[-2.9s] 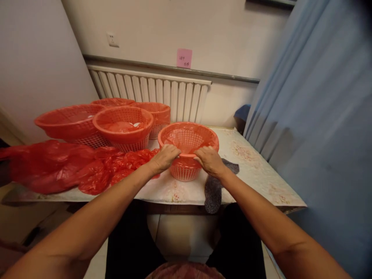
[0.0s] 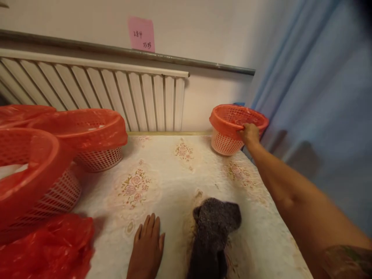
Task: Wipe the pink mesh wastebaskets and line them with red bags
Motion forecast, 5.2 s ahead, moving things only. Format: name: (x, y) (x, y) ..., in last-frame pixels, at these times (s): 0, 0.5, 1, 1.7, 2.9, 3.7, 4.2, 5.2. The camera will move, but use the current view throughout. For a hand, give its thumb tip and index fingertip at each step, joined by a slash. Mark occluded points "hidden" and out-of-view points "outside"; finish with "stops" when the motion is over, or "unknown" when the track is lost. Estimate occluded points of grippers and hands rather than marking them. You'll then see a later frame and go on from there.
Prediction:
large pink mesh wastebasket: (26, 184) (26, 184) (26, 184) (26, 184) (26, 184) (47, 188) (116, 177) (141, 263)
red bag with trash inside: (20, 175) (20, 175) (20, 175) (20, 175) (20, 175) (41, 183) (110, 174) outside
left hand: (162, 234)/(160, 218) (161, 235)/(161, 218) (161, 233)/(160, 219) outside/(139, 254) outside outside outside outside
right hand: (240, 130)/(242, 129) (240, 131)/(243, 122) (218, 204)/(214, 194) (197, 273)/(191, 261) (64, 235)/(64, 221) (43, 231)/(30, 239) (133, 221)/(131, 222) outside/(220, 254)

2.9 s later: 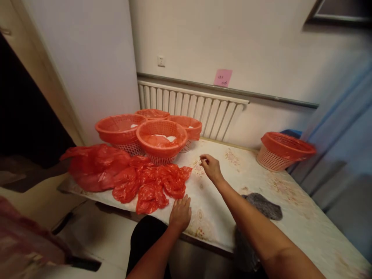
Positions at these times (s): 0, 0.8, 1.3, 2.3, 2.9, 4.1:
large pink mesh wastebasket: (162, 142) (179, 146) (218, 147) (233, 180) (236, 182) (248, 189)
red bag with trash inside: (162, 137) (180, 143) (221, 144) (239, 175) (238, 173) (244, 174)
left hand: (189, 208)/(191, 198) (189, 209)/(189, 203) (190, 208)/(190, 201) (204, 187)/(205, 190) (214, 182)/(214, 182) (216, 169)/(213, 164)
right hand: (203, 161)/(200, 157) (194, 157)/(191, 158) (235, 162)/(232, 163) (285, 183)/(280, 172) (262, 193)/(265, 191) (285, 182)/(289, 176)

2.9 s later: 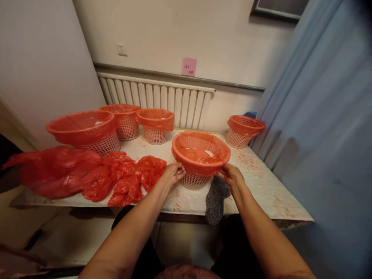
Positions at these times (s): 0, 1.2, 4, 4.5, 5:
large pink mesh wastebasket: (199, 160) (200, 162) (197, 171) stops
left hand: (182, 164)/(181, 164) (178, 151)/(175, 148) (178, 139)/(175, 137) (174, 140)/(171, 139) unknown
right hand: (220, 165)/(222, 163) (231, 152)/(234, 148) (222, 142)/(223, 142) (222, 139)/(221, 138) (224, 133)/(228, 130)

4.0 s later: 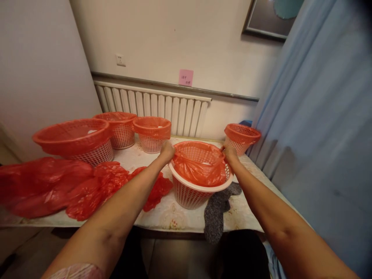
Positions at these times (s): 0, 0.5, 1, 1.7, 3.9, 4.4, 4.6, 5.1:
large pink mesh wastebasket: (196, 178) (196, 178) (196, 178) (196, 178) (199, 162) (206, 160) stops
red bag with trash inside: (199, 165) (198, 172) (199, 169) (198, 172) (287, 138) (228, 184) (214, 196) (188, 216)
right hand: (220, 152)/(221, 152) (220, 149)/(219, 148) (223, 143)/(226, 141) (234, 148)/(233, 147) (336, 117)/(312, 107) unknown

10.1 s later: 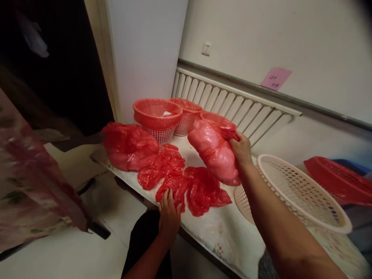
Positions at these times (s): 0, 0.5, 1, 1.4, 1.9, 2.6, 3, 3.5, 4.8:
red bag with trash inside: (216, 150) (190, 145) (183, 149) (189, 143) stops
pile of crumpled red plastic bags: (179, 183) (179, 183) (179, 183) (178, 182) (175, 178) (176, 171) (180, 176) (182, 179) (183, 164)
left hand: (178, 203)/(172, 190) (175, 204)/(169, 190) (175, 202)/(170, 188) (175, 200)/(165, 188) (169, 184)/(158, 171) (167, 174)/(162, 165) (167, 181)/(158, 171) (175, 200)/(164, 188) (178, 164)/(172, 154)
right hand: (229, 137)/(226, 134) (195, 136)/(193, 134) (184, 143)/(186, 137) (210, 169)/(216, 159) (190, 189)/(191, 175) unknown

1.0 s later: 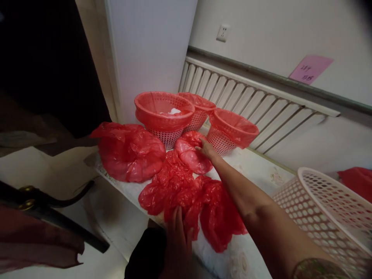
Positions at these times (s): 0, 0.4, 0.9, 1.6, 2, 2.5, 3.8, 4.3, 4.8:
red bag with trash inside: (192, 152) (201, 145) stops
pile of crumpled red plastic bags: (186, 198) (191, 201) (185, 192) (187, 183) (195, 194) (197, 199) (199, 179) (207, 187) (207, 187)
left hand: (186, 226)/(180, 208) (188, 225)/(175, 209) (178, 200)/(165, 184) (176, 186)/(169, 174) (177, 197)/(165, 183) (189, 229)/(174, 211) (193, 179)/(185, 165) (357, 261)/outside outside
right hand: (195, 146)/(198, 138) (234, 186)/(240, 170) (204, 205)/(205, 187) unknown

